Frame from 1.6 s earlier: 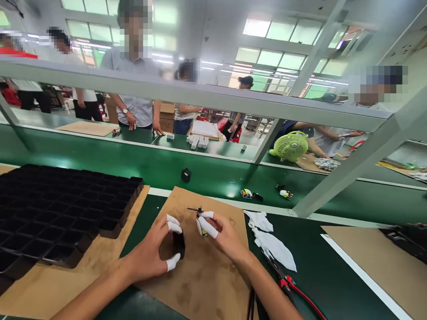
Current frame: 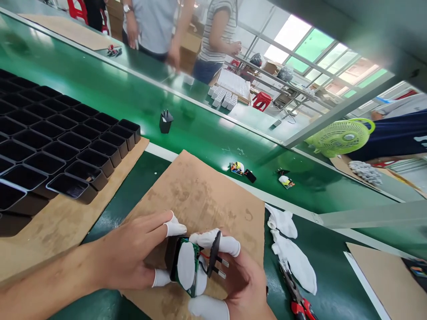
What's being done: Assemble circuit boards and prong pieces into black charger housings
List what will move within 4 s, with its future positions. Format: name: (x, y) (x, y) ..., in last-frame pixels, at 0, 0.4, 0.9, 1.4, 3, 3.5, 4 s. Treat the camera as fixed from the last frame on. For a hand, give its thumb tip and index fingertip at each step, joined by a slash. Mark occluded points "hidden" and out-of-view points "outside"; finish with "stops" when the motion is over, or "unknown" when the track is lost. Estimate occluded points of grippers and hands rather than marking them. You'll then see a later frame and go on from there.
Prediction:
black charger housing: (176, 259) (173, 257) (173, 257) (179, 253) (189, 221) (191, 221) (181, 254)
circuit board with prong piece: (192, 266) (190, 265) (189, 262) (214, 266) (203, 214) stops
circuit board with prong piece: (286, 180) (286, 180) (286, 180) (286, 180) (286, 180) (230, 144) hidden
left hand: (169, 258)/(184, 239) (167, 256)/(180, 242) (165, 259)/(177, 246) (170, 261)/(184, 236) (181, 229)/(177, 223) (182, 227)/(180, 224) (179, 279)/(185, 242)
right hand: outside/(200, 246) outside/(193, 253) (178, 316)/(193, 247) (218, 306)/(222, 240) (228, 165)/(235, 161) (221, 137)/(224, 142) unknown

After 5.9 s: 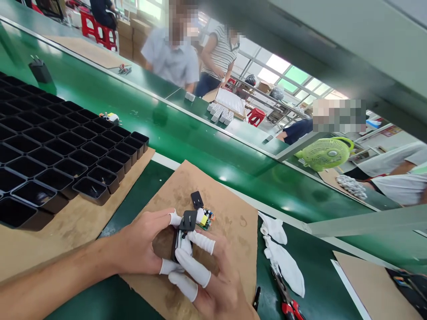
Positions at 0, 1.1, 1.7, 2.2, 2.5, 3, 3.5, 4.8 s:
black charger housing: (177, 246) (190, 237) (188, 237) (184, 234) (179, 236) (183, 248) (181, 238) (184, 245)
circuit board with prong piece: (185, 238) (187, 211) (186, 208) (184, 224) (183, 233) (187, 248) (185, 237) (191, 246)
left hand: (181, 260)/(177, 240) (187, 248)/(189, 222) (185, 247)/(185, 219) (184, 249)/(183, 224) (181, 253)/(175, 234) (178, 261)/(194, 242) (182, 256)/(179, 237) (180, 255)/(188, 233)
right hand: (180, 274)/(176, 252) (190, 265)/(200, 221) (179, 266)/(200, 224) (190, 254)/(192, 233) (188, 253)/(196, 247) (198, 252)/(196, 223) (195, 243)/(200, 234) (193, 244)/(188, 234)

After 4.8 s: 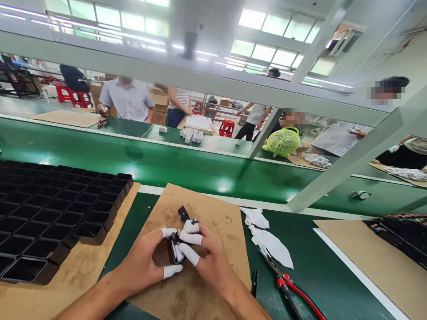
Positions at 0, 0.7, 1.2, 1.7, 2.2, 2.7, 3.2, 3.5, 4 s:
black charger housing: (175, 250) (168, 247) (171, 246) (173, 261) (177, 299) (175, 300) (181, 301) (186, 311) (187, 300)
circuit board with prong piece: (178, 247) (170, 241) (174, 239) (177, 255) (183, 293) (179, 292) (185, 294) (194, 306) (191, 293)
left hand: (175, 262)/(177, 240) (164, 257)/(162, 248) (175, 269)/(165, 244) (160, 224)/(159, 225) (157, 228)/(159, 227) (160, 232)/(159, 234) (165, 237)/(159, 239) stops
right hand: (180, 245)/(174, 238) (174, 255)/(168, 252) (186, 256)/(174, 254) (189, 269)/(181, 254) (185, 314)/(177, 297) outside/(174, 300) (188, 318)/(179, 302) outside/(187, 313) (189, 315)/(183, 299)

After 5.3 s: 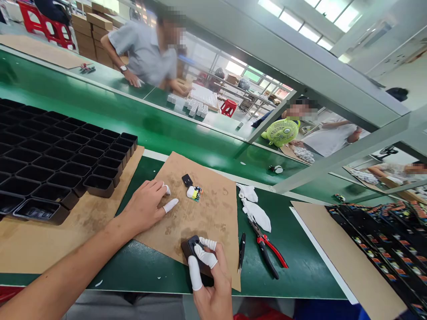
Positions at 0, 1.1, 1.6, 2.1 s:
black charger housing: (191, 250) (190, 250) (189, 248) (210, 263)
right hand: (194, 258)/(191, 249) (195, 257)/(190, 250) (190, 263)/(187, 251) (221, 265)/(205, 251)

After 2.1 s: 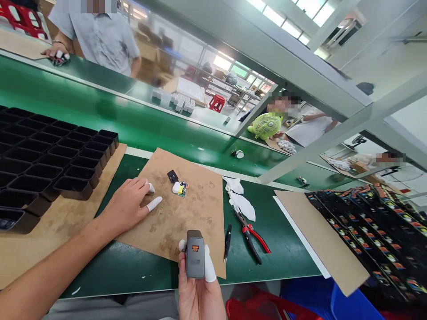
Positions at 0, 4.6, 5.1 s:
black charger housing: (195, 254) (107, 111) (107, 111)

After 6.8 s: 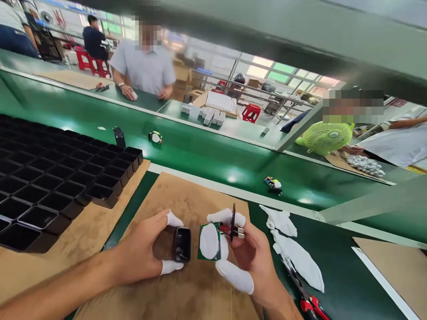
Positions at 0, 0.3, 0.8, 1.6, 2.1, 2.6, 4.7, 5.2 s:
circuit board with prong piece: (214, 241) (218, 241) (216, 245) (217, 239) (223, 231) (204, 224) stops
black charger housing: (182, 244) (181, 247) (182, 246) (174, 227) (177, 224) (175, 221) hidden hidden
left hand: (179, 260)/(181, 237) (178, 253)/(183, 229) (174, 248)/(185, 227) (179, 244)/(173, 207) (182, 241)/(164, 208) (170, 232)/(173, 220) unknown
right hand: (209, 274)/(212, 225) (229, 267)/(217, 222) (222, 275)/(214, 225) (222, 271)/(216, 221) (221, 248)/(221, 217) (226, 195)/(219, 189) unknown

